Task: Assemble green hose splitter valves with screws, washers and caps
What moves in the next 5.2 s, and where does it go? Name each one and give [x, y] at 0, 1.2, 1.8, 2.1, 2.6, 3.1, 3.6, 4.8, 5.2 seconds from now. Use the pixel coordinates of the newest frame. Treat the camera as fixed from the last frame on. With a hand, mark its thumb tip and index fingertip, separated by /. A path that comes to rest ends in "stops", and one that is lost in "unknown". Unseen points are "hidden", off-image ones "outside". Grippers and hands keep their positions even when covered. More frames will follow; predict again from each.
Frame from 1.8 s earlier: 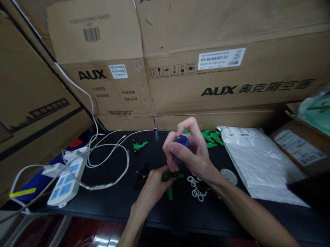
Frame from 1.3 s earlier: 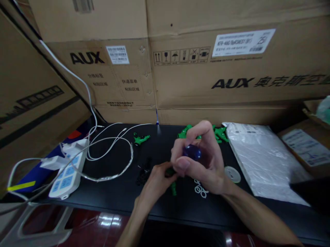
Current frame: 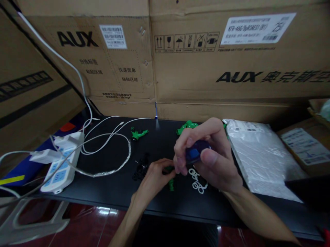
blue-handled screwdriver: [194, 154] [202, 149] [211, 154] [204, 153] [200, 148] [202, 150] [201, 150] [202, 150] [206, 150]
right hand: [201, 151]/[197, 148] [197, 151]/[197, 143] [209, 145]/[196, 155] [190, 168]/[209, 147] [194, 156]/[202, 146] [197, 154]/[205, 146] [200, 153]/[200, 153] [211, 139]/[194, 146] [205, 144]/[218, 140]

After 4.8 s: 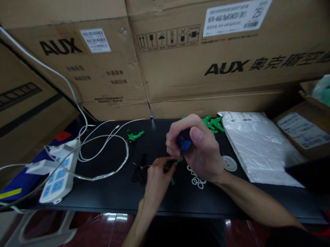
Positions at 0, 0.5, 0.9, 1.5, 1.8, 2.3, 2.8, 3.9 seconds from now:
blue-handled screwdriver: [184, 143] [188, 143] [191, 147] [174, 157] [194, 156] [178, 145] [176, 140] [171, 135]
right hand: [192, 131]/[175, 140] [187, 137]/[197, 131] [202, 130]/[179, 149] [174, 156]/[165, 170] [199, 134]/[190, 153] [174, 133]/[175, 159] [179, 121]/[163, 133] [175, 124]/[175, 148]

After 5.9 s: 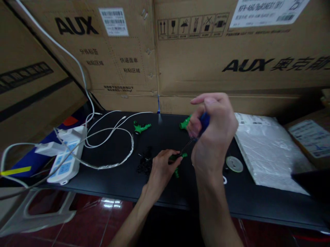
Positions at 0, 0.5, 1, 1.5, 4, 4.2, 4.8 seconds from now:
blue-handled screwdriver: hidden [194, 119] [196, 139] hidden [317, 193] [241, 184] [203, 180]
green Y-shaped hose splitter: [175, 161] [175, 161] [175, 162] [176, 161] [177, 172] stops
small black valve knob: hidden hidden hidden hidden hidden [148, 148] [179, 162]
left hand: [178, 159]/[180, 155] [179, 159]/[180, 155] [180, 159]/[180, 155] [177, 158]/[179, 156] [155, 151]/[155, 143] [149, 148]/[152, 146] [186, 168]/[182, 158]

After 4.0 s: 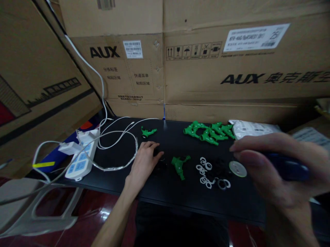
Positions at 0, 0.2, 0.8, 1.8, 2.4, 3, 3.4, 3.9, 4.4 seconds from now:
blue-handled screwdriver: [281, 167] [236, 173] [206, 177] [234, 162] [219, 153] [221, 159] [205, 161] [198, 161] [197, 161]
green Y-shaped hose splitter: [178, 165] [178, 165] [178, 165] [183, 165] [183, 165] [186, 164] [186, 169] stops
small black valve knob: hidden [155, 150] [183, 160] [205, 157] [198, 151] [185, 156] [187, 159] [186, 161] [186, 164]
left hand: [161, 153]/[161, 146] [156, 150]/[158, 148] [190, 165]/[186, 157] [178, 164]/[183, 159] [199, 153]/[204, 154] [185, 161]/[186, 155] [183, 168]/[189, 166] stops
right hand: [234, 151]/[234, 154] [211, 161]/[217, 167] [195, 169]/[184, 157] [204, 162]/[200, 155] [197, 155]/[195, 150] [201, 157]/[201, 151] [194, 158]/[190, 156] [193, 161]/[187, 159] [194, 159]/[187, 160]

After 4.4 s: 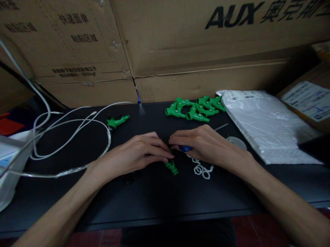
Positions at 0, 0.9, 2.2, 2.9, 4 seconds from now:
blue-handled screwdriver: [187, 148] [186, 149] [212, 135] hidden hidden
green Y-shaped hose splitter: [170, 163] [165, 157] [169, 161] [168, 163] [169, 164]
small black valve knob: [171, 155] [167, 159] [169, 161] stops
small screw: hidden [139, 151] [171, 157] [169, 161] [168, 159]
left hand: [167, 163]/[177, 159] [140, 155]/[141, 154] [168, 159]/[174, 159] [168, 164]/[173, 162] [168, 165]/[172, 163]
right hand: [182, 146]/[172, 149] [178, 148]/[167, 146] [182, 133]/[180, 130] unknown

